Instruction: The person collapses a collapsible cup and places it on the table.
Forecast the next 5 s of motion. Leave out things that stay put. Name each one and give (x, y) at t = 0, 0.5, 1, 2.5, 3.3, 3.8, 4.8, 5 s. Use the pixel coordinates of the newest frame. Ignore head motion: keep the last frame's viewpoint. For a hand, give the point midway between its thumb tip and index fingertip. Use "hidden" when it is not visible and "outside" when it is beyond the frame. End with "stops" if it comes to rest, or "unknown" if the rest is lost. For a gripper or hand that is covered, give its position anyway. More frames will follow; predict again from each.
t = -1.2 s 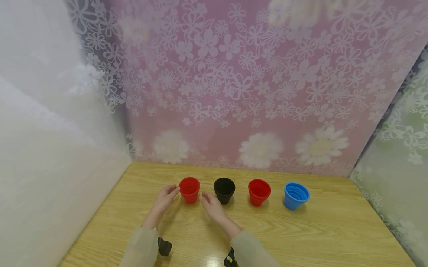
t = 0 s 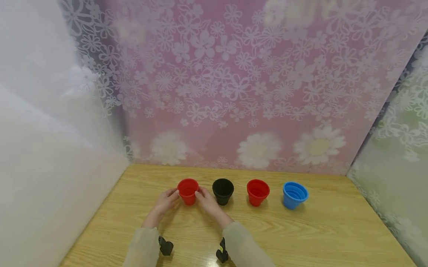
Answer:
red collapsible cup: (188, 191) (188, 192) (188, 193) (230, 219) (227, 223) (230, 223) stops
left hand: (184, 190) (184, 190) (185, 189) (222, 207) (221, 210) (223, 210) (227, 207) (228, 206)
right hand: (202, 188) (202, 188) (202, 192) (246, 205) (243, 211) (242, 208) stops

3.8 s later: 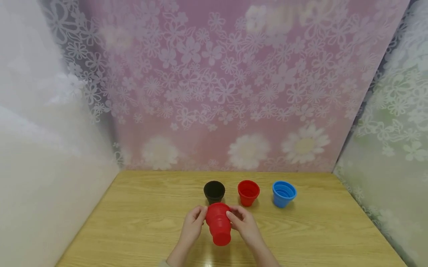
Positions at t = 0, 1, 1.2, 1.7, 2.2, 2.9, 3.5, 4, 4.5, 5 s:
red collapsible cup: (219, 223) (220, 221) (220, 221) (221, 220) (224, 217) (223, 215) (223, 209) (220, 207) (226, 205) (219, 203)
left hand: (213, 211) (218, 207) (218, 207) (218, 206) (218, 207) (220, 205) (219, 200) (216, 199) (221, 200) (215, 198)
right hand: (231, 208) (232, 207) (232, 207) (232, 206) (233, 206) (235, 204) (235, 202) (234, 204) (240, 201) (233, 201)

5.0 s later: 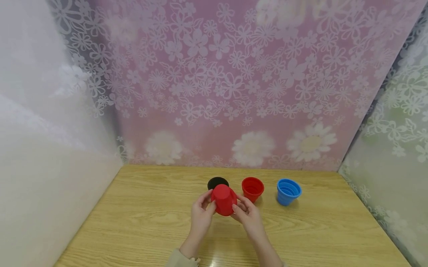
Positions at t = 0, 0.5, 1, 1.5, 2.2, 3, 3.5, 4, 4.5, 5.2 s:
red collapsible cup: (224, 200) (226, 199) (227, 201) (228, 207) (227, 201) (226, 192) (228, 197) (228, 204) (227, 207) (227, 210)
left hand: (220, 195) (221, 196) (222, 195) (226, 197) (222, 194) (219, 193) (224, 193) (226, 196) stops

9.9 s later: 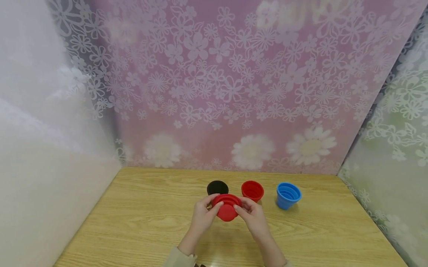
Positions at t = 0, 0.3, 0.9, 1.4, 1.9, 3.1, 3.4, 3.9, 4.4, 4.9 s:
red collapsible cup: (227, 207) (226, 204) (229, 199) (229, 199) (226, 194) (227, 208) (226, 203) (225, 196) stops
left hand: (227, 198) (225, 195) (225, 193) (226, 193) (221, 191) (225, 200) (223, 199) (222, 198) (221, 195) (219, 192)

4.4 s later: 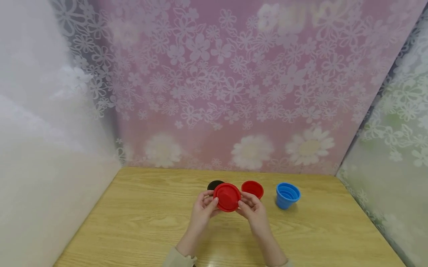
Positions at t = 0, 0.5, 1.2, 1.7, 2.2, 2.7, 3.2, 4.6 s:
red collapsible cup: (227, 197) (226, 198) (228, 196) (227, 199) (225, 198) (226, 199) (224, 204) (224, 206)
right hand: (243, 196) (242, 194) (241, 188) (238, 192) (237, 192) (237, 192) (234, 198) (233, 198)

